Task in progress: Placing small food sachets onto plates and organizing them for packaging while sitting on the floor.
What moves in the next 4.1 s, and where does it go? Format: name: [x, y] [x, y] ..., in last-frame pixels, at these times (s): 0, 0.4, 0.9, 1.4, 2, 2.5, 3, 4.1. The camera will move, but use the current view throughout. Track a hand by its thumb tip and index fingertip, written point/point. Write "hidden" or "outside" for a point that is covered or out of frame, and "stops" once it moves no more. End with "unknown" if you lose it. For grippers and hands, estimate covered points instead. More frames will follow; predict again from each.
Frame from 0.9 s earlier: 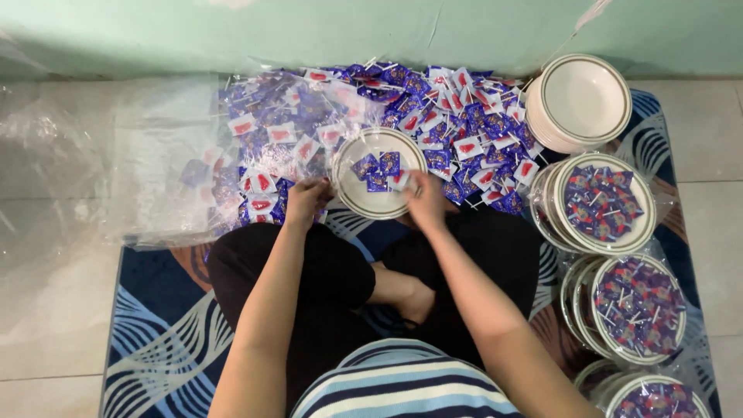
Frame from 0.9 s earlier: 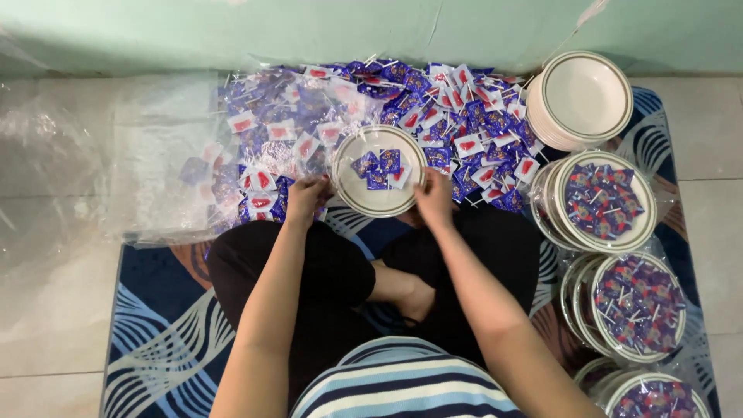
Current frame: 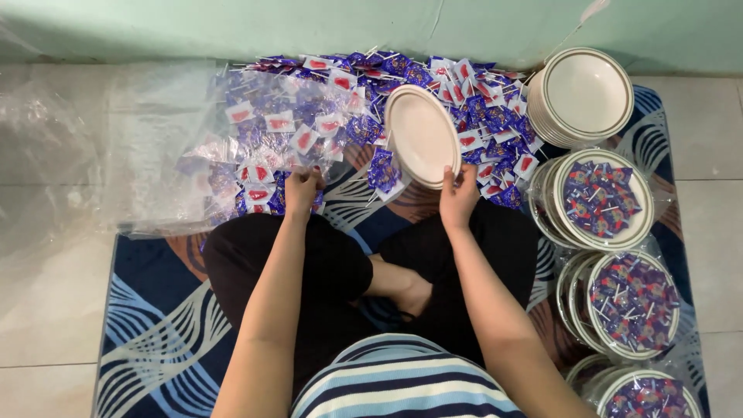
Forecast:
cream plate with striped rim: [423, 137] [432, 153] [389, 180] [392, 164] [380, 161] [382, 158] [388, 162] [409, 126]
clear plastic bag: [282, 125] [293, 126] [313, 130] [316, 137] [316, 134] [329, 129] [357, 134] [412, 162]
left hand: [317, 169]/[319, 181] [326, 172]/[326, 177] [335, 165]/[334, 166] [352, 187]/[344, 174] [348, 191]/[342, 169] [360, 195]/[355, 175] [369, 207]/[367, 188] [367, 215]/[368, 209]
right hand: [448, 169]/[456, 171] [472, 171]/[483, 171] [430, 180]/[436, 175] [427, 183]/[442, 172] [429, 176]/[430, 179] [391, 190]/[395, 189] [407, 201]/[425, 179] [414, 162]/[443, 152]

